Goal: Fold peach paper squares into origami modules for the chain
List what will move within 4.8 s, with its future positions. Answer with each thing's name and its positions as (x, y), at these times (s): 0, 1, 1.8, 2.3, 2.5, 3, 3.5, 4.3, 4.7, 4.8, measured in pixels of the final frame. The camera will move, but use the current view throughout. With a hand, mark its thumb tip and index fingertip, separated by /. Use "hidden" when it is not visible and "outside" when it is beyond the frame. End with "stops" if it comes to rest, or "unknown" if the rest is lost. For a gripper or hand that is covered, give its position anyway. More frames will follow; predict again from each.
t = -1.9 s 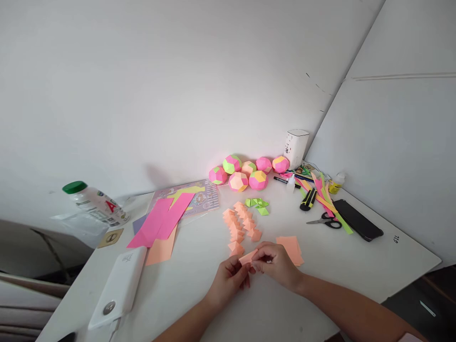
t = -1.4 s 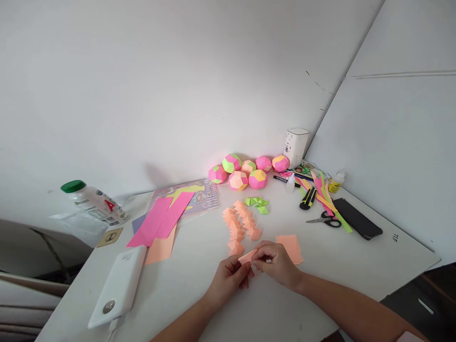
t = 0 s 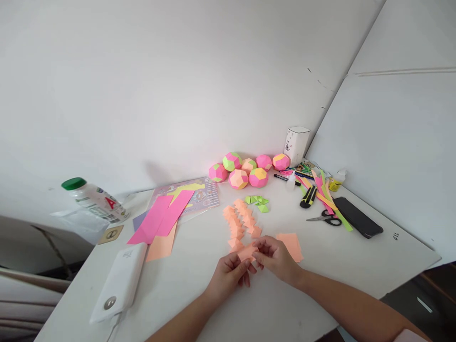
folded peach paper: (247, 254) (247, 255) (245, 254) (251, 251) (251, 250) (249, 252) (251, 253) (253, 264) stops
left hand: (251, 258)/(251, 272) (251, 258)/(248, 269) (250, 256)/(246, 266) (249, 257)/(243, 267) (247, 257)/(242, 265) (247, 254)/(236, 259) (248, 256)/(251, 248) (249, 259)/(248, 253) (249, 262)/(252, 246) (249, 262)/(254, 248)
right hand: (253, 254)/(256, 251) (252, 258)/(257, 265) (262, 251)/(264, 253) (256, 253)/(263, 260) (255, 253)/(263, 260) (254, 256)/(262, 258) (259, 255)/(254, 250) (256, 260)/(263, 263) stops

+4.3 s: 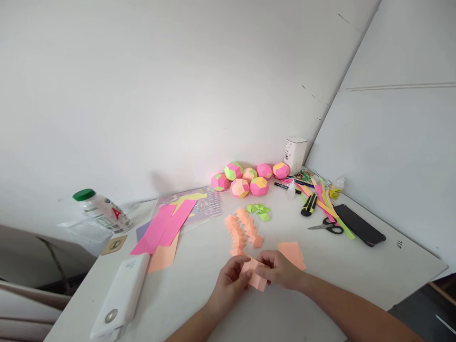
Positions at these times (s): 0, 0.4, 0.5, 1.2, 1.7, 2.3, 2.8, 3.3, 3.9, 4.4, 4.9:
left hand: (251, 269)/(250, 262) (251, 272)/(254, 255) (251, 272)/(255, 257) (252, 272)/(257, 259) (254, 271)/(260, 264) (253, 269)/(260, 269) (253, 269)/(258, 278) (253, 269)/(255, 270) (253, 268)/(252, 265) (254, 269)/(252, 270) (254, 269)/(251, 275)
right hand: (258, 270)/(265, 272) (259, 270)/(267, 272) (258, 271)/(267, 272) (256, 266)/(262, 273) (254, 266)/(256, 266) (254, 265)/(256, 268) (254, 266)/(258, 270) (259, 258)/(262, 262) (255, 265)/(251, 269) (255, 268)/(254, 274) (256, 269)/(255, 277)

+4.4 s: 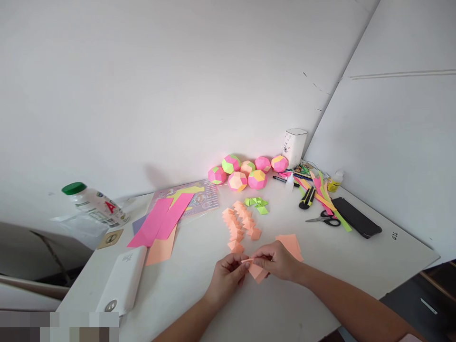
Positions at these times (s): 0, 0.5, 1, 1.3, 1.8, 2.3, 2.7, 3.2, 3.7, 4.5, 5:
left hand: (251, 261)/(250, 262) (251, 261)/(249, 266) (251, 261)/(248, 269) (251, 261)/(247, 270) (245, 258)/(242, 267) (251, 261)/(246, 267) (249, 266)/(245, 266) (243, 256)/(240, 262) (243, 256)/(239, 261) (247, 256)/(242, 265) (244, 256)/(242, 264)
right hand: (253, 260)/(252, 266) (253, 261)/(252, 268) (254, 260)/(253, 268) (253, 261)/(253, 268) (255, 257)/(259, 265) (251, 261)/(254, 270) (254, 262)/(260, 268) (259, 251)/(262, 256) (254, 253)/(259, 262) (255, 253)/(257, 259) (254, 255)/(259, 258)

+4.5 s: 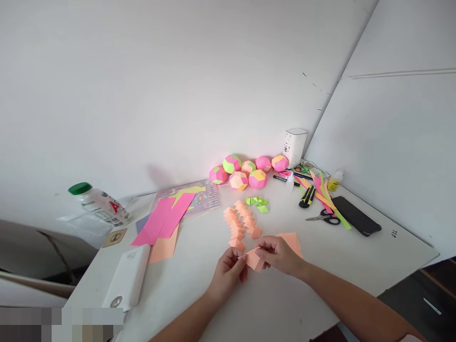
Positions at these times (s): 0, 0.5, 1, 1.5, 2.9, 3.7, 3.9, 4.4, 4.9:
left hand: (247, 254)/(243, 262) (245, 254)/(243, 262) (247, 252)/(247, 262) (247, 255)/(244, 261) (250, 259)/(254, 265) (253, 261)/(250, 274) (254, 261)/(250, 275) (252, 261)/(249, 273) (253, 262)/(252, 271)
right hand: (256, 250)/(257, 256) (255, 253)/(260, 255) (257, 249)/(263, 254) (252, 261)/(253, 255) (254, 257)/(264, 259) stops

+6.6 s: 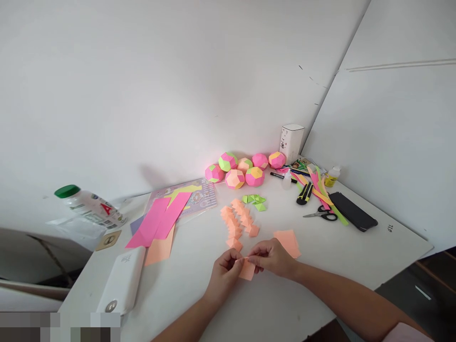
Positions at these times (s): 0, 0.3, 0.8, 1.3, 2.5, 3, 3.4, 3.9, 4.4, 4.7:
folded peach paper: (247, 269) (246, 264) (248, 272) (244, 266) (247, 263) (251, 259) (254, 265) (253, 261) (250, 258) (247, 258)
left hand: (245, 257)/(242, 266) (240, 254)/(237, 263) (248, 262)/(245, 270) (241, 256)/(238, 264) (239, 249)/(250, 261) (243, 256)/(245, 250) (250, 262)/(249, 250) (250, 261)/(247, 247) (249, 262)/(243, 243) (246, 258)/(241, 243)
right hand: (248, 259)/(249, 263) (252, 254)/(253, 260) (252, 263)/(253, 268) (256, 249)/(256, 249) (253, 250)/(249, 255) (254, 253)/(249, 241) (253, 251)/(250, 252) (251, 252)/(260, 260) (252, 255)/(261, 257) (251, 258)/(258, 258)

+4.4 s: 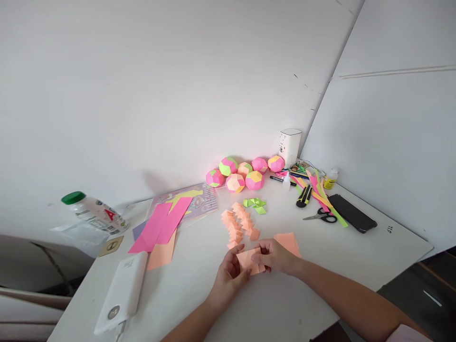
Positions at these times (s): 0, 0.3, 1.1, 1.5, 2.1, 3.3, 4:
left hand: (249, 264)/(243, 246) (246, 261)/(241, 245) (247, 264)/(247, 248) (250, 264)/(252, 257) (249, 263)/(252, 274) (252, 265)/(246, 282) (251, 264)/(246, 279)

